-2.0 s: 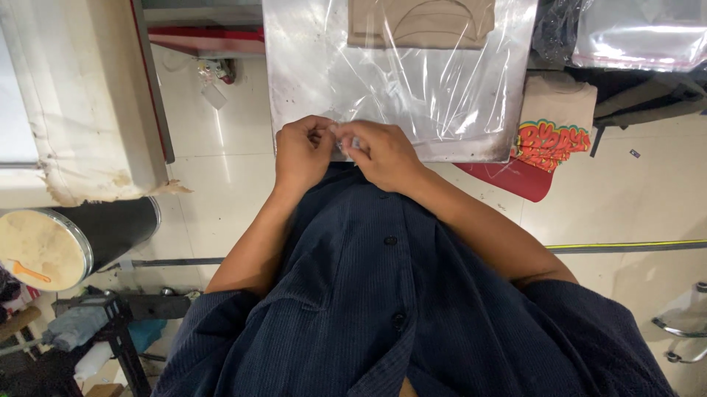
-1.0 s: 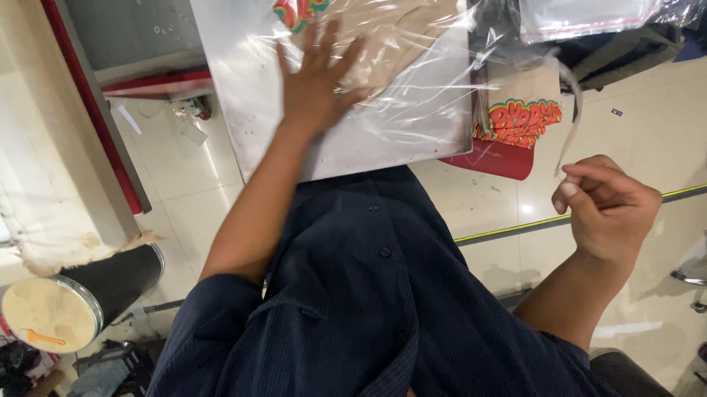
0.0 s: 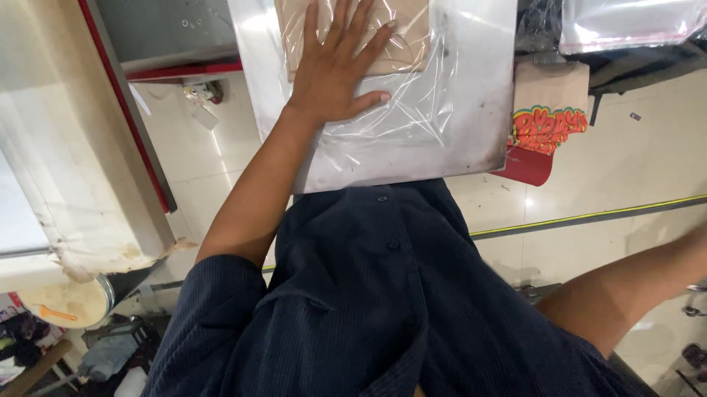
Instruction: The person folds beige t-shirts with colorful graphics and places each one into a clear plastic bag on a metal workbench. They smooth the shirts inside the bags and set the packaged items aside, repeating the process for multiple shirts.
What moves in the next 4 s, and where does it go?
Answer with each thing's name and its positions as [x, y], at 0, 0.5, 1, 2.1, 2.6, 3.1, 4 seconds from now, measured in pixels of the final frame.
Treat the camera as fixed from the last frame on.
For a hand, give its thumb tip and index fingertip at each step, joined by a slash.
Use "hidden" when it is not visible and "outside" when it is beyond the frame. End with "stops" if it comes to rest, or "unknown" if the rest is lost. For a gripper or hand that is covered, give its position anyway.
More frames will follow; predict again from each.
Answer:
beige t-shirt in clear plastic bag: [356, 33] [356, 45] [362, 50] [369, 79] [371, 73] [374, 76] [366, 72]
left hand: [388, 89]/[386, 22] [309, 155]/[275, 127] [304, 173]/[285, 138] [282, 86]/[281, 84] [357, 63]/[340, 17] [375, 66]/[365, 19] [303, 84]/[270, 57]
right hand: [657, 158]/[647, 159] [451, 127]/[460, 131] [512, 101]/[507, 104] [467, 35]/[464, 41] [396, 54]/outside [378, 66]/[377, 11] [467, 35]/[482, 2]

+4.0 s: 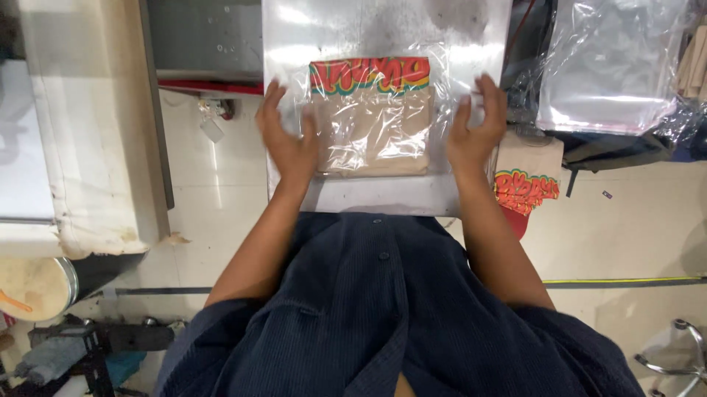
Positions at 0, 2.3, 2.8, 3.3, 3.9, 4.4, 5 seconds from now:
beige t-shirt in clear plastic bag: [370, 116] hidden hidden outside stops
folded beige printed t-shirt: [528, 168] [528, 168] [528, 168] [562, 166] [532, 172] [551, 174] [583, 154]

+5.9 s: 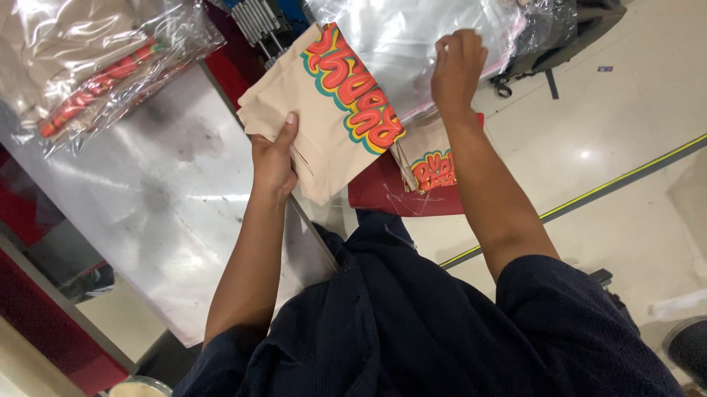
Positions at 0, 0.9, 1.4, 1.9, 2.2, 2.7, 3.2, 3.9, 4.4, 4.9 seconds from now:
folded beige printed t-shirt: [320, 110] [200, 256] [148, 311] [127, 326] [127, 326] [127, 326] [127, 326] [223, 212] [199, 234] [225, 235]
clear plastic bag: [420, 44] [26, 392] [127, 311] [127, 315] [90, 343] outside [101, 347] [122, 286] [150, 250] [141, 262]
left hand: [293, 115]/[279, 97] [213, 234]/[214, 221] [227, 268]/[205, 267] [231, 234]/[228, 231] [206, 260]/[185, 254] [139, 380]/[99, 388] [212, 298]/[202, 284] [209, 239]/[215, 228] [251, 234]/[233, 232] [247, 240]/[219, 223]
right hand: [439, 43]/[440, 38] [300, 178]/[303, 179] [240, 191]/[244, 191] [224, 267]/[207, 244] [229, 244]/[225, 242] [225, 297]/[226, 289] [279, 230]/[279, 220] [290, 124]/[292, 80] [314, 174]/[320, 155] [346, 166]/[342, 138]

